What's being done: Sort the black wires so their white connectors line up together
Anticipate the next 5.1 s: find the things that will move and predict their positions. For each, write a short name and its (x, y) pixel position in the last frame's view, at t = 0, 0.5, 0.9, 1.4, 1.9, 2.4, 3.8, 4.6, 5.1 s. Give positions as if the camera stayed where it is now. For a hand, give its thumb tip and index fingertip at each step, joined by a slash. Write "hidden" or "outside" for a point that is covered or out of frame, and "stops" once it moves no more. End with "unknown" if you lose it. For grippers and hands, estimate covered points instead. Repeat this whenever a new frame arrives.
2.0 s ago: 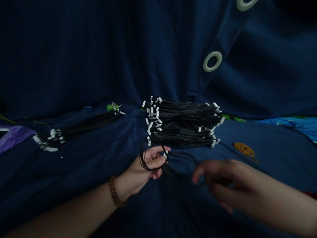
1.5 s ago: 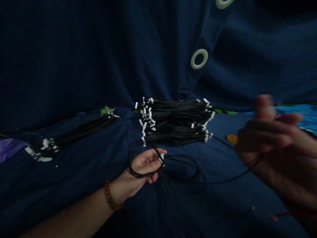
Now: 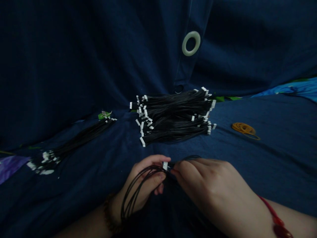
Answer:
looped bundle of black wires with white connectors: (163, 169) (167, 174) (158, 159) (158, 159) (159, 162) (156, 161) (157, 170) (160, 170) (164, 168)
left hand: (166, 174)/(169, 160) (171, 179)/(174, 167) (161, 163)/(162, 151) (160, 162)/(161, 150) (160, 165)/(162, 154) (156, 162)/(158, 151) (156, 172)/(161, 160) (164, 176)/(167, 163) (167, 173)/(170, 161)
right hand: (180, 175)/(182, 185) (182, 179)/(179, 187) (204, 157)/(197, 148) (216, 205)/(222, 226) (191, 175)/(185, 178) (182, 181)/(179, 190) (186, 177)/(183, 183) (190, 187)/(184, 191) (184, 179)/(179, 184)

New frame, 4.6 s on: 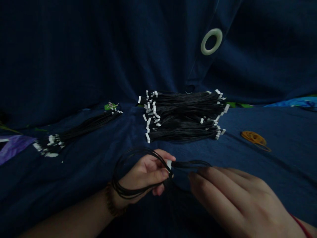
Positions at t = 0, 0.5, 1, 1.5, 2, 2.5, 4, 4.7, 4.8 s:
looped bundle of black wires with white connectors: (169, 168) (172, 167) (163, 155) (169, 160) (168, 161) (167, 159) (170, 168) (163, 152) (165, 155)
left hand: (172, 175)/(175, 162) (175, 172)/(178, 161) (165, 157)/(166, 146) (172, 164)/(174, 154) (171, 164)/(172, 154) (170, 161)/(170, 151) (171, 173)/(174, 161) (167, 155)/(166, 146) (168, 158)/(167, 148)
right hand: (204, 191)/(194, 194) (194, 181)/(187, 185) (213, 197)/(210, 208) (181, 180)/(179, 192) (211, 171)/(214, 184) (236, 128)/(231, 134) (199, 180)/(197, 190) (211, 199)/(212, 209) (200, 190)/(197, 203)

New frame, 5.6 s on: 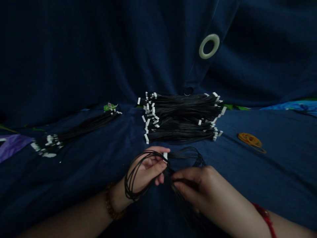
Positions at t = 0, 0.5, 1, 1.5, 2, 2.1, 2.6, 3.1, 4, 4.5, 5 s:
looped bundle of black wires with white connectors: (165, 159) (165, 159) (161, 154) (164, 163) (163, 165) (163, 164) (165, 165) (169, 172) (171, 166) (162, 154) (166, 158)
left hand: (169, 164)/(169, 151) (168, 161)/(168, 151) (165, 155)/(164, 147) (167, 166)/(167, 154) (165, 169)/(167, 155) (166, 169)/(167, 155) (167, 169)/(169, 156) (172, 178)/(175, 165) (173, 170)/(176, 161) (164, 155)/(165, 146) (168, 162)/(170, 153)
right hand: (178, 184)/(168, 190) (181, 177)/(175, 179) (251, 108)/(244, 104) (200, 180)/(198, 187) (201, 182)/(197, 188) (200, 182)/(197, 190) (201, 188)/(193, 196) (193, 180)/(188, 188) (193, 178)/(190, 182) (199, 193)/(195, 203) (183, 181)/(174, 191)

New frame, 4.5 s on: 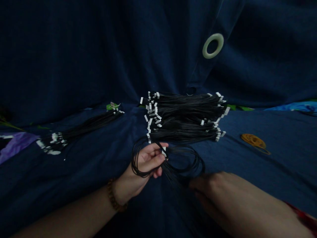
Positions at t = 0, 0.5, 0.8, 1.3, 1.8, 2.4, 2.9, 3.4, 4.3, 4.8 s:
looped bundle of black wires with white connectors: (164, 153) (168, 157) (168, 156) (167, 157) (168, 167) (167, 166) (168, 167) (169, 169) (170, 160) (165, 154)
left hand: (166, 155)/(167, 145) (171, 161)/(172, 152) (170, 160)/(171, 150) (170, 161)/(171, 150) (171, 171)/(174, 158) (169, 170)/(174, 157) (169, 172)/(174, 158) (172, 174)/(175, 158) (173, 164)/(175, 155) (168, 157)/(169, 148)
right hand: (202, 193)/(197, 202) (185, 181)/(177, 190) (212, 168)/(205, 176) (211, 146)/(209, 152) (202, 185)/(197, 198) (202, 183)/(196, 196) (199, 182)/(198, 199) (197, 183)/(201, 203) (201, 169)/(195, 168) (193, 183)/(187, 195)

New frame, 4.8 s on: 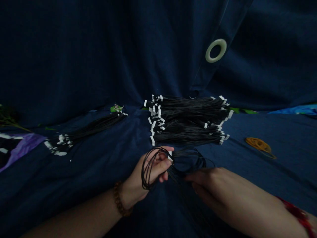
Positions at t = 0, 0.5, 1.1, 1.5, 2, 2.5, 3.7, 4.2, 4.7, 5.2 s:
looped bundle of black wires with white connectors: (170, 157) (168, 156) (169, 160) (170, 159) (170, 160) (169, 160) (169, 158) (171, 162) stops
left hand: (173, 160)/(173, 151) (171, 159)/(170, 148) (173, 164)/(172, 152) (175, 162)/(172, 152) (174, 163)/(174, 152) (172, 163)/(172, 152) (173, 162)/(173, 151) (173, 165)/(174, 155) (175, 168)/(175, 157) (174, 165)/(174, 156)
right hand: (198, 187)/(193, 198) (192, 197)/(180, 200) (176, 176)/(170, 187) (178, 180)/(173, 186) (185, 188)/(180, 193) (177, 182)/(171, 186) (179, 180)/(172, 186) (179, 182)/(174, 188) (176, 181)/(170, 188) (176, 175)/(172, 186)

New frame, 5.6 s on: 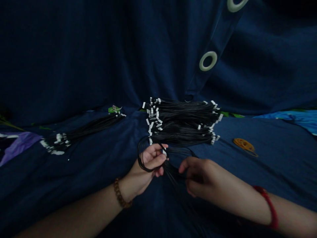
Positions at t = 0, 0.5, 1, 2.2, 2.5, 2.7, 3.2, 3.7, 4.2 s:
looped bundle of black wires with white connectors: (164, 155) (168, 158) (169, 157) (172, 170) (174, 172) (175, 174) (166, 154) stops
left hand: (167, 154)/(167, 147) (172, 161)/(172, 152) (172, 159)/(171, 151) (174, 174)/(176, 162) (177, 177)/(178, 164) (178, 179)/(179, 167) (170, 156)/(168, 147) stops

